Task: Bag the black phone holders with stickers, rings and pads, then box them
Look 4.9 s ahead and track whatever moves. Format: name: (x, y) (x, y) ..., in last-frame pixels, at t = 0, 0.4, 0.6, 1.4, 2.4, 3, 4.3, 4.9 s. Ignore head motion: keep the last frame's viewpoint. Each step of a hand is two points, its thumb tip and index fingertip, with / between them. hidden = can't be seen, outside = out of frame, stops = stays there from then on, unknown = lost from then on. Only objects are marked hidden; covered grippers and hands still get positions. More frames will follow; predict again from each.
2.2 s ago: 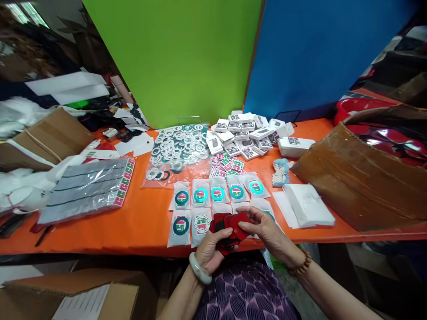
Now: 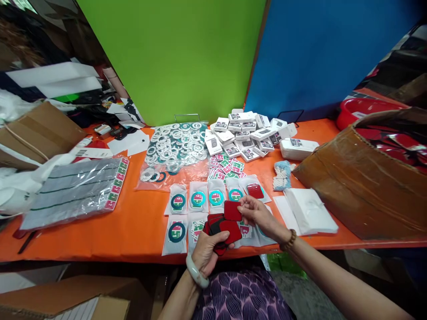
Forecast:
stack of red and black pads: (222, 232) (221, 238) (218, 236) (203, 240) (187, 240) (183, 246) (181, 246) (185, 256)
red square pad: (233, 211) (236, 196) (236, 198) hidden (237, 199) stops
red square pad: hidden (228, 237) (226, 234) (216, 200) stops
black square pad: hidden hidden hidden (210, 235) (200, 231) (199, 232) (191, 224) (198, 202)
left hand: (231, 232)/(229, 223) (230, 238)/(225, 228) (226, 233)/(222, 225) (208, 236)/(207, 226) (199, 242)/(198, 230) (188, 236)/(196, 230) (187, 242)/(185, 231) (189, 255)/(190, 245)
right hand: (238, 205)/(242, 206) (241, 193)/(243, 193) (240, 197)/(240, 194) (221, 196)/(221, 194) (194, 225)/(204, 223) (195, 224)/(205, 223) (191, 215)/(201, 217) (197, 196)/(201, 196)

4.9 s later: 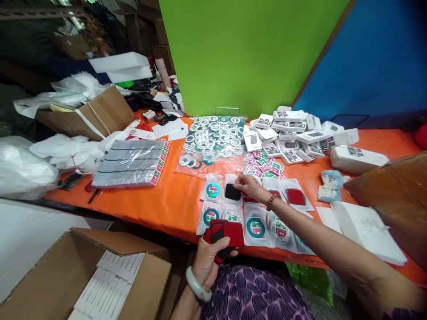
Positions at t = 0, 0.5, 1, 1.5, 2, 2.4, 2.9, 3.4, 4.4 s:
stack of red and black pads: (225, 236) (216, 229) (211, 241) (206, 244) (202, 260) (196, 262) (201, 265) (209, 262) (231, 256)
red square pad: (234, 235) (226, 224) (213, 191) stops
black square pad: hidden hidden (217, 240) (215, 241) (217, 259) (223, 225) (211, 221) stops
red square pad: hidden hidden hidden hidden hidden (207, 255) (213, 260) (222, 258) (232, 220)
left hand: (231, 236)/(229, 228) (223, 228)/(220, 221) (213, 234)/(214, 228) (209, 233)/(212, 227) (205, 249)/(204, 240) (199, 254)/(197, 247) (204, 258)/(203, 250) (214, 254)/(213, 245) (238, 245)/(236, 237)
right hand: (233, 185)/(238, 187) (226, 214)/(229, 212) (216, 189)/(217, 186) (216, 238)/(221, 232) (218, 250)/(217, 249) (226, 225)/(222, 215) (216, 221)/(214, 213) (222, 242)/(224, 241) (240, 240)/(243, 236)

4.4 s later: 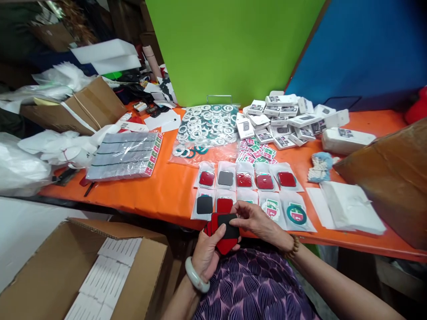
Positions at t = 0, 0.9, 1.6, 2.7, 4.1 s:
stack of red and black pads: (222, 235) (237, 222) (250, 226) (280, 215) hidden
black square pad: (228, 226) (256, 204) (273, 199) stops
red square pad: hidden hidden (277, 207) (290, 205) (290, 205)
red square pad: hidden hidden hidden (299, 208) (314, 207)
left hand: (228, 224)/(227, 218) (243, 218)/(239, 213) (256, 219)/(259, 222) (290, 209)/(285, 208) (223, 184)/(216, 186)
right hand: (230, 220)/(234, 217) (254, 214)/(255, 212) (276, 199)/(275, 200) (307, 203)/(302, 199) (414, 184)/(403, 175)

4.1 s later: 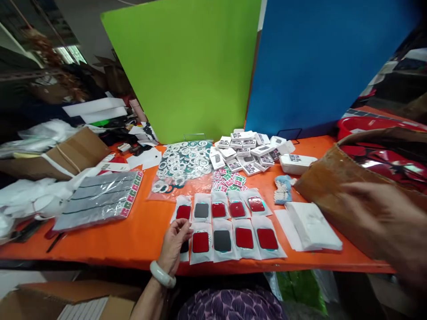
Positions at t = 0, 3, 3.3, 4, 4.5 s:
black square pad: (184, 245) (184, 245) (184, 245) (184, 245) (203, 244)
white pouch with ring and sticker: (184, 250) (184, 250) (184, 250) (184, 250) (202, 247)
small white phone holder box: hidden (237, 163) (242, 168) (206, 283) (183, 290)
right hand: (322, 207)/(318, 199) (243, 159)/(247, 156) (242, 166)/(244, 154) (211, 244)/(211, 244) (205, 250)/(202, 232)

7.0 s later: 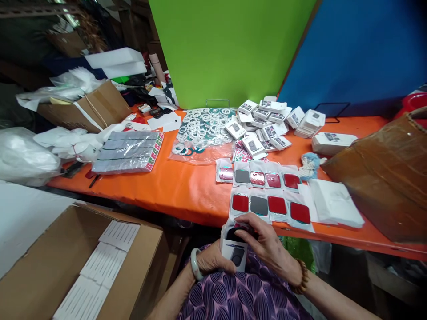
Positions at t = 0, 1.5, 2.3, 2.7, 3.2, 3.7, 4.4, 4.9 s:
small white phone holder box: (234, 254) (232, 253) (231, 254) (230, 245) (185, 187) (179, 191) stops
small white phone holder box: (253, 145) (253, 145) (253, 145) (253, 145) (251, 144) (249, 149) (208, 224) (203, 220)
left hand: (240, 276)/(249, 246) (227, 235)/(226, 234) (228, 238)/(226, 243) (232, 247)/(229, 223) (190, 186)/(184, 174) (198, 182)/(189, 172) (209, 214)/(213, 221) (202, 210)/(206, 212)
right hand: (238, 232)/(235, 226) (235, 236)/(235, 235) (233, 236)/(235, 242) (232, 230)/(231, 229) (252, 150)/(259, 152) (254, 149)/(261, 151) (224, 166)/(221, 163) (219, 163)/(220, 165)

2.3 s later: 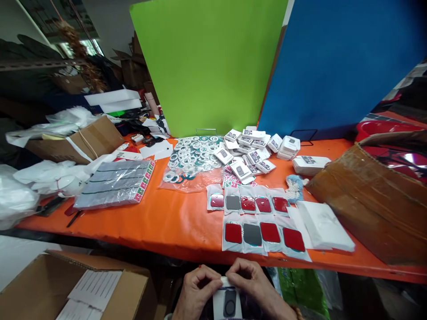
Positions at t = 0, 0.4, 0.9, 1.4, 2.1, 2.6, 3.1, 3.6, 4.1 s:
red square pad: (217, 201) (217, 201) (217, 201) (217, 201) (217, 202) (216, 208) (215, 208) (211, 225) (224, 225)
white pouch with ring and sticker: (216, 199) (216, 199) (216, 199) (216, 199) (216, 201) (215, 207) (214, 207) (210, 223) (222, 223)
small white phone holder box: (228, 302) (225, 290) (176, 219) (170, 225) stops
small white phone holder box: (241, 170) (241, 170) (240, 170) (239, 175) (200, 263) (194, 258) (194, 249) (192, 248) (212, 263)
left hand: (222, 281)/(221, 287) (228, 292)/(223, 261) (182, 218)/(175, 205) (190, 214)/(180, 203) (201, 252)/(206, 259) (193, 248)/(198, 249) (192, 240)/(197, 238) (192, 239)/(195, 236) (214, 266)/(219, 260)
right hand: (227, 278)/(230, 285) (226, 270)/(226, 269) (240, 178)/(247, 179) (242, 178)/(248, 179) (215, 194)/(213, 191) (211, 191)/(211, 193) (210, 197)/(213, 199) (212, 221)/(204, 209) (223, 218)/(209, 210)

